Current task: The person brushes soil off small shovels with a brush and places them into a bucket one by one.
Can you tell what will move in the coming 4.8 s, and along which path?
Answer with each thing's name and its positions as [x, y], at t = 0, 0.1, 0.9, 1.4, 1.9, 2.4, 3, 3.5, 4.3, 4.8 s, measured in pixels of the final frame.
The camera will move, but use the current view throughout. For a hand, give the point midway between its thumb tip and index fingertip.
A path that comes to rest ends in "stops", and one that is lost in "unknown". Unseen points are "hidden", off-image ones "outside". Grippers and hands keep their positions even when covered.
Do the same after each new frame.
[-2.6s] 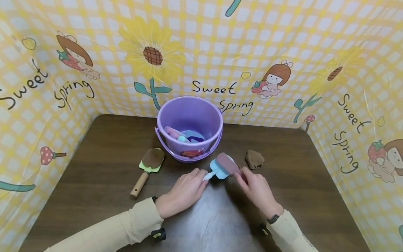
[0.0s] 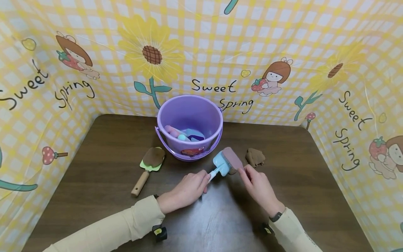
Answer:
light blue plastic shovel: [219, 168] [218, 167] [218, 168] [219, 167] [218, 166] [221, 169] [221, 164] [204, 134] [194, 129] [197, 135]
pink brush: [236, 162] [239, 160] [235, 162] [239, 161] [237, 164] [237, 161] [250, 158] [249, 158] [253, 160] [251, 162]
left hand: [202, 179] [202, 179] [202, 179] [203, 178] [204, 176] [204, 179] [202, 174] [187, 147] [181, 130] [185, 128]
right hand: [233, 173] [235, 172] [232, 174] [235, 174] [234, 176] [234, 173] [246, 168] [246, 169] [250, 171] [248, 173]

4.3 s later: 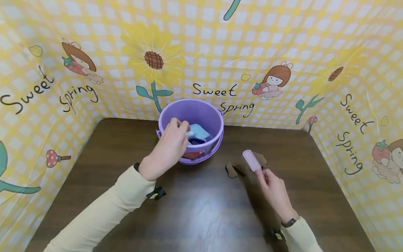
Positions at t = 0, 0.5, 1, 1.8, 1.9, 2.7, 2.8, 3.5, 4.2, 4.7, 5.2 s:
light blue plastic shovel: [195, 132] [198, 138] stops
green shovel with wooden handle: hidden hidden hidden hidden hidden [149, 172] [148, 173] [155, 178] [182, 186] [204, 185] [218, 169]
pink brush: [254, 164] [252, 165] [251, 165] [249, 166] [248, 165] [247, 167] [246, 167] [245, 168] [243, 168] [242, 167] [233, 173]
flat brown clump of soil: hidden hidden hidden hidden hidden [155, 160] [155, 160] [167, 169] [193, 180] [217, 180] [230, 162]
left hand: [182, 133] [186, 131] [189, 133] [166, 150] [161, 155] [140, 180] [139, 179] [145, 183] [170, 190] [191, 187] [205, 177]
right hand: [251, 175] [250, 176] [249, 176] [246, 177] [246, 176] [244, 177] [243, 177] [243, 177] [242, 178] [241, 177] [233, 184]

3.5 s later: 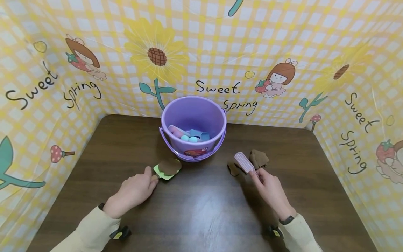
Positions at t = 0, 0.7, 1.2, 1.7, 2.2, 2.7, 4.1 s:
green shovel with wooden handle: [157, 174] [184, 183] [206, 183] [220, 167] [223, 169] stops
pink brush: [247, 166] [245, 166] [244, 165] [235, 171] [236, 168] [244, 165] [247, 164]
flat brown clump of soil: [169, 166] [195, 177] [219, 177] [233, 159] [239, 157] [236, 163] [237, 163]
left hand: [148, 180] [172, 186] [193, 184] [207, 174] [212, 176] stops
right hand: [245, 175] [244, 175] [243, 175] [235, 181] [236, 179] [241, 177] [245, 176]

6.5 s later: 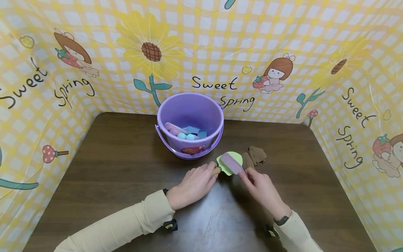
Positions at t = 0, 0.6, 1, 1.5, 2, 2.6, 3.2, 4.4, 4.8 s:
pink brush: [235, 167] [237, 164] [240, 163] [235, 164] [233, 166] [235, 164] [240, 161] [247, 159] [241, 162]
right hand: [234, 177] [236, 175] [238, 174] [233, 174] [234, 175] [235, 174] [238, 172] [244, 171] [239, 174]

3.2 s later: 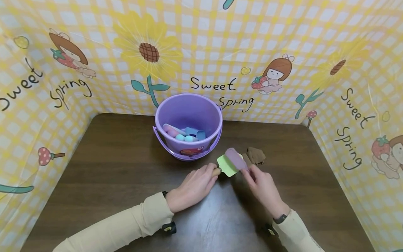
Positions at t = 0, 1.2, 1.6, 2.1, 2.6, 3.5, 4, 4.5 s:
pink brush: [239, 162] [246, 161] [240, 164] [256, 157] [243, 163] [248, 158] [244, 159] [239, 164]
right hand: [237, 174] [243, 172] [238, 175] [253, 170] [242, 176] [243, 170] [241, 172] [238, 176]

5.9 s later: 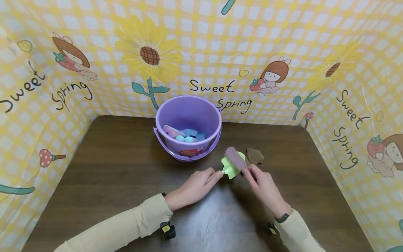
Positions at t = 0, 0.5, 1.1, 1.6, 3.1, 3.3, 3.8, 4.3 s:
green shovel with wooden handle: [225, 171] [225, 168] [226, 169] [222, 166] [193, 130] stops
pink brush: [239, 162] [240, 163] [254, 157] [255, 158] [254, 163] [251, 164] [244, 169] [242, 176]
left hand: [212, 177] [212, 175] [211, 175] [208, 171] [180, 126] [178, 127] [182, 125] [178, 143]
right hand: [237, 174] [239, 174] [250, 169] [252, 170] [251, 174] [249, 176] [243, 180] [239, 187]

